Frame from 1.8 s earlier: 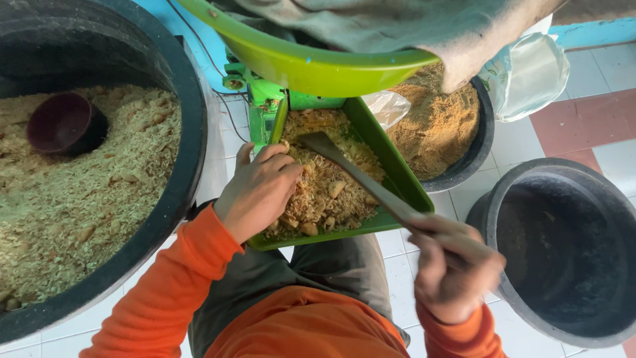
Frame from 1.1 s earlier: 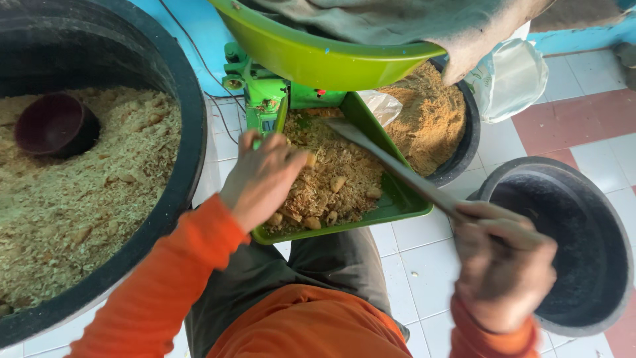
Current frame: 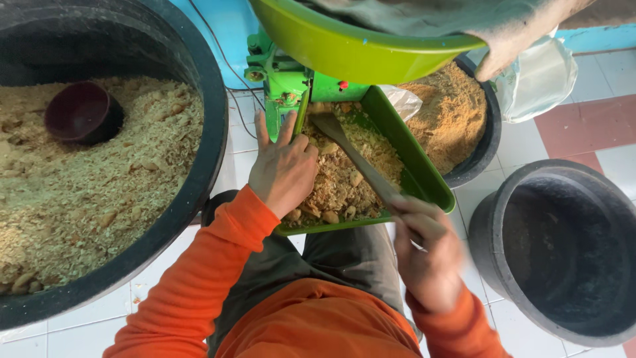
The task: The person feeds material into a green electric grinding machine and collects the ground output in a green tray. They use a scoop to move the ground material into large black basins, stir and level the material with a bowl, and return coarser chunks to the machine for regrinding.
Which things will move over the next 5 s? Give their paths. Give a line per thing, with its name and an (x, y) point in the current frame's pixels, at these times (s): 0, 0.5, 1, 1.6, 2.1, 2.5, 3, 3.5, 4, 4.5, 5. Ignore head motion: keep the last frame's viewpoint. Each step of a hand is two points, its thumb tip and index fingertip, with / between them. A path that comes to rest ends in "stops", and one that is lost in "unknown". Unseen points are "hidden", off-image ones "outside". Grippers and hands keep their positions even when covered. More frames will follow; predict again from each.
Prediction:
long wooden spatula: (366, 169) (368, 175) (365, 152) (427, 165) (391, 151) (443, 171) (380, 151) (428, 170) (409, 180) (378, 168) (412, 187)
left hand: (307, 163)/(302, 166) (314, 164)/(309, 160) (320, 174)/(325, 156) (328, 149)/(331, 149) (320, 146)/(324, 145) (319, 146)/(322, 135) (294, 214)/(297, 210) (324, 153)/(321, 157) (306, 125)/(312, 120) (303, 119)/(309, 110) (316, 121)/(317, 118)
right hand: (402, 218)/(425, 220) (395, 211)/(419, 213) (380, 196)/(390, 191) (485, 212)/(508, 214) (421, 191)/(435, 187) (521, 218)/(535, 216) (422, 191)/(438, 187) (495, 215)/(511, 221) (454, 227)/(471, 223) (394, 221)/(409, 216) (458, 247)/(475, 247)

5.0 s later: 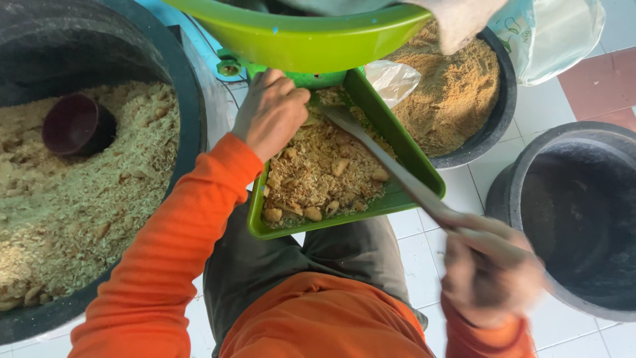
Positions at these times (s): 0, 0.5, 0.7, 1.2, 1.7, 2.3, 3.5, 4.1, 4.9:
long wooden spatula: (397, 173) (342, 165) (342, 145) (465, 184) (421, 166) (377, 157) (341, 165) (349, 145) (360, 158)
left hand: (298, 109)/(299, 106) (277, 144)/(279, 145) (287, 156)/(287, 151) (297, 177)/(299, 174) (323, 185)/(327, 179) (273, 203)/(272, 204) (284, 174)/(287, 173) (293, 126)/(301, 118) (282, 168)/(283, 167)
right hand: (451, 235)/(469, 234) (364, 219)/(379, 216) (362, 192)/(368, 186) (556, 236)/(583, 243) (482, 210)/(500, 212) (415, 199)/(431, 201) (369, 209)/(388, 211) (376, 202)/(384, 198) (385, 198)/(401, 198)

